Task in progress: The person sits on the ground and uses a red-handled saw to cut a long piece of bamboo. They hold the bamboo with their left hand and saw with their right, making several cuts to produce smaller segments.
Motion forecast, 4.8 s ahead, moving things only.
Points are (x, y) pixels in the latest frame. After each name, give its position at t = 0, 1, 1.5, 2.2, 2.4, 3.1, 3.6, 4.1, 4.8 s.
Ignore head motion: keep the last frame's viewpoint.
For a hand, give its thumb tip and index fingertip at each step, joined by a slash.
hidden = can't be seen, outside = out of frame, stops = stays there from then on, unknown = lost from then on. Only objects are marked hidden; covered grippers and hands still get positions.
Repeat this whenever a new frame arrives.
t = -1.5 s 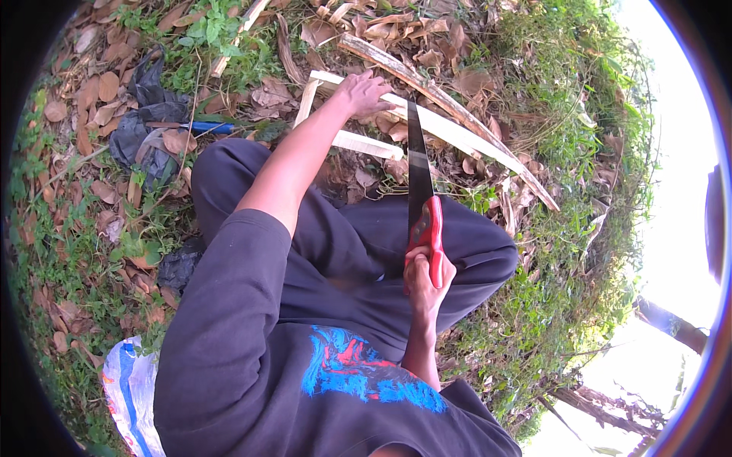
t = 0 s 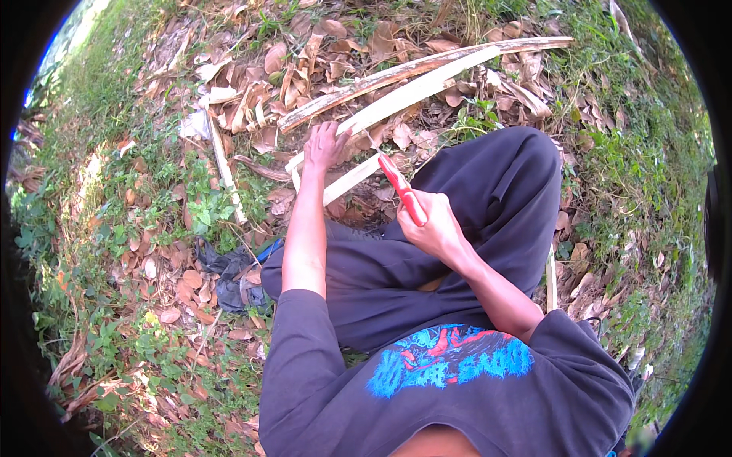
red-handled hand saw: (391, 174) (399, 178) (396, 164) (408, 184) (401, 180) (395, 170) (390, 172) (386, 171) (393, 162)
right hand: (405, 210)/(411, 215) (412, 221)/(418, 220) (409, 200)/(417, 203) (422, 224)/(427, 225) (414, 221)/(419, 221) (407, 207)/(413, 208) (401, 209)/(406, 208) (391, 211)/(398, 211) (406, 196)/(417, 201)

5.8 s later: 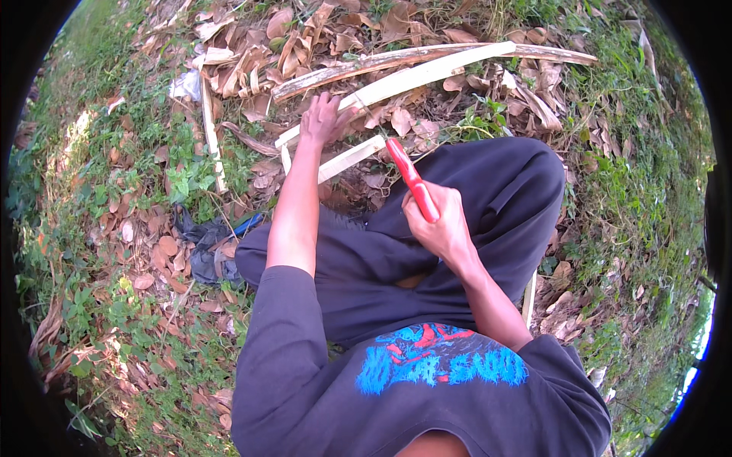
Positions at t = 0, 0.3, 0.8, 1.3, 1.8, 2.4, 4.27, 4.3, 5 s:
red-handled hand saw: (399, 158) (403, 170) (396, 156) (396, 148) (399, 164) (400, 156) (458, 167) (460, 166) (421, 167)
long pale bamboo strip: (396, 82) (391, 86) (385, 88) (385, 89) (383, 91) (384, 90) (385, 93) (385, 92) (382, 81)
left hand: (356, 112)/(336, 104) (357, 112)/(340, 103) (358, 109)/(340, 97) (364, 108)/(348, 98) (362, 108)/(348, 95) (365, 109)/(349, 97) (337, 125)/(332, 106) (336, 125)/(331, 107) (328, 112)/(317, 99)
right hand: (412, 198)/(415, 205) (415, 214)/(417, 219) (411, 201)/(416, 207) (411, 192)/(411, 200) (414, 214)/(412, 222) (417, 203)/(415, 210) (475, 227)/(465, 232) (476, 227)/(466, 232) (434, 219)/(426, 226)

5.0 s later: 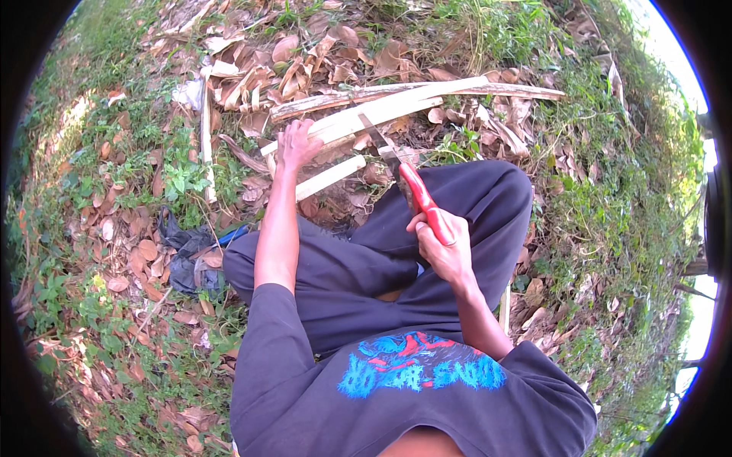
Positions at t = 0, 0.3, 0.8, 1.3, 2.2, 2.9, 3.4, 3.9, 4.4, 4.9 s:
red-handled hand saw: (407, 178) (389, 168) (401, 168) (380, 171) (420, 184) (400, 173) (392, 176) (385, 170) (391, 169) (391, 168)
long pale bamboo strip: (374, 109) (367, 107) (368, 119) (368, 118) (387, 121) (376, 116) stops
short pale bamboo slat: (325, 179) (325, 179) (325, 179) (325, 179) (325, 179) (325, 179) (325, 179) (325, 179) (323, 186) (316, 198)
left hand: (319, 135)/(310, 123) (332, 126)/(315, 125) (338, 130)/(317, 127) (336, 134)/(315, 129) (323, 194)/(310, 169) (313, 131)/(308, 127) (325, 131)/(312, 121) (350, 172)/(328, 154) (345, 184)/(347, 161) (337, 193)/(346, 188)
right hand: (418, 224)/(411, 230) (402, 212)/(395, 217) (418, 216)/(411, 220) (392, 213)/(385, 217) (425, 233)/(417, 235) (412, 225)/(404, 226) (407, 219)/(398, 223) (398, 211)/(392, 217) (401, 204)/(397, 212) (403, 201)/(398, 209)

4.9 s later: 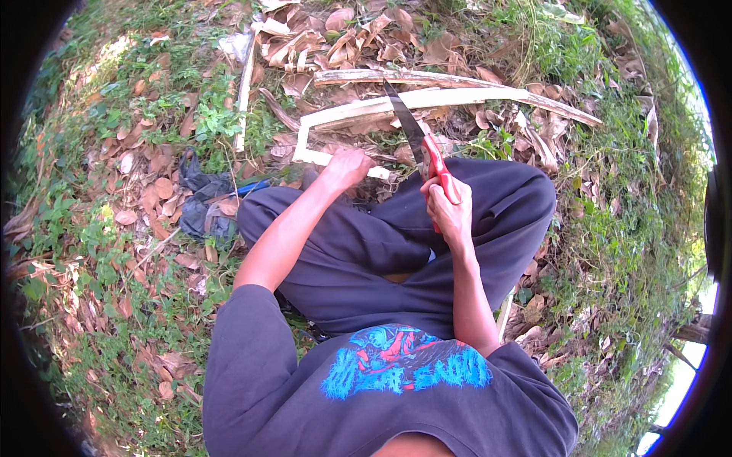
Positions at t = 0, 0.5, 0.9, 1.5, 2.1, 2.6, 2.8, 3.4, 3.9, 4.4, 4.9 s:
red-handled hand saw: (426, 149) (426, 150) (425, 158) (415, 154) (410, 153) (402, 152) (411, 159) (407, 166) (411, 163) (415, 153) (421, 175)
left hand: (365, 165)/(375, 163) (364, 170)/(371, 160) (364, 108)/(355, 100) (373, 105)/(356, 103) (374, 103)/(357, 101) (374, 106)/(358, 103) (372, 107)/(356, 103) (363, 108)/(350, 104) (360, 106)/(346, 102) (358, 108)/(342, 109) (354, 108)/(339, 112)
right hand: (430, 183)/(425, 190) (433, 190)/(425, 193) (433, 199)/(426, 202) (420, 197)/(413, 199) (419, 193)/(412, 199) (405, 189)/(399, 195) (413, 202)/(410, 208) (406, 203)/(412, 210) (408, 197)/(413, 206) (416, 188)/(420, 194) (419, 214)/(423, 219)

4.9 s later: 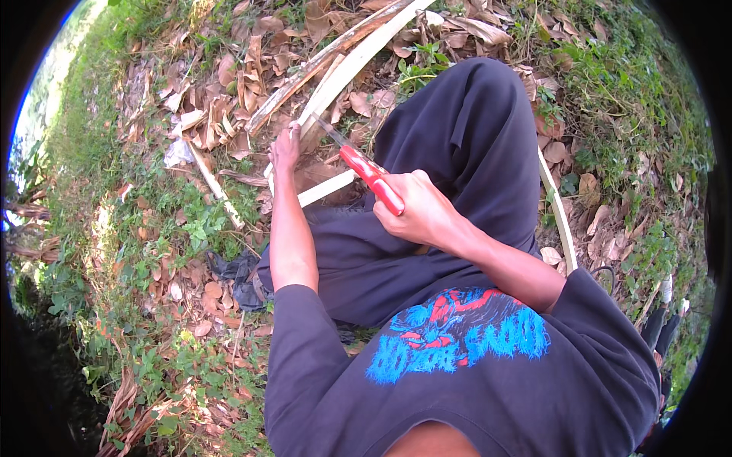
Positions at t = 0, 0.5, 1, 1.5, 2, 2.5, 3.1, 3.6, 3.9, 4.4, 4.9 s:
red-handled hand saw: (358, 163) (344, 147) (351, 162) (366, 171) (352, 160) (357, 162) (358, 147) (369, 134) (382, 121) (380, 124) (365, 144)
long pale bamboo strip: (342, 75) (336, 77) (339, 79) (342, 76) (332, 79) (339, 78) (328, 84) (331, 90) (330, 103) (329, 101) (336, 90)
left hand: (297, 125)/(292, 134) (296, 124)/(290, 132) (298, 124)/(292, 133) (301, 126)/(294, 131) (305, 115)/(290, 114) (314, 110)/(295, 114) (311, 115)/(296, 114) (319, 129)/(295, 119) (311, 143)/(291, 126) (299, 140)/(290, 134) (300, 141)/(288, 133)
right hand: (382, 200)/(390, 199) (364, 177)/(373, 177) (371, 197)/(377, 194) (393, 211)/(401, 212) (381, 197)/(386, 202) (395, 197)/(394, 204) (404, 177)/(399, 185) (415, 169)/(410, 176) (425, 158)/(419, 164) (418, 164)/(412, 171) (402, 189)/(397, 197)

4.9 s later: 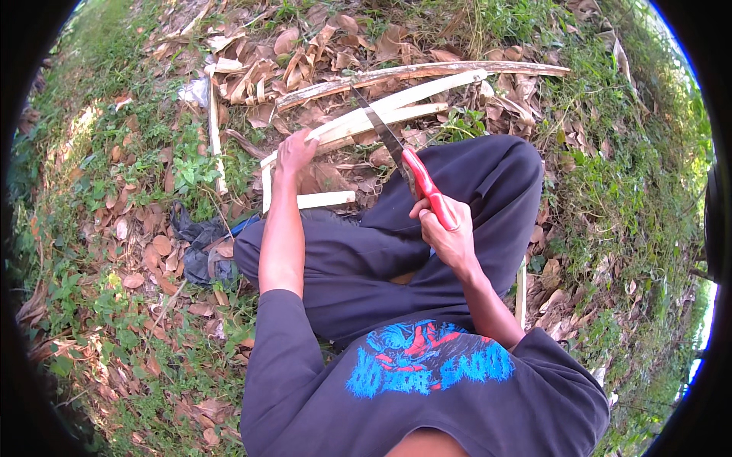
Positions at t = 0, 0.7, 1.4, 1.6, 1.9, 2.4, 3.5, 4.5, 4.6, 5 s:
red-handled hand saw: (407, 162) (366, 173) (358, 180) (357, 173) (354, 167) (362, 195) (363, 185) (358, 205) (358, 201) (366, 200)
left hand: (319, 139)/(309, 127) (337, 152)/(317, 136) (342, 148)/(323, 133) (342, 148)/(323, 130) (342, 148)/(324, 130) (340, 151)/(325, 131) stops
right hand: (422, 213)/(415, 218) (376, 215)/(372, 217) (372, 219)/(368, 224) (372, 213)/(368, 220) (367, 206)/(364, 213) (370, 235)/(371, 242) (367, 220)/(374, 228) (360, 242)/(362, 242) (364, 243)/(364, 244) (370, 243)/(370, 244)

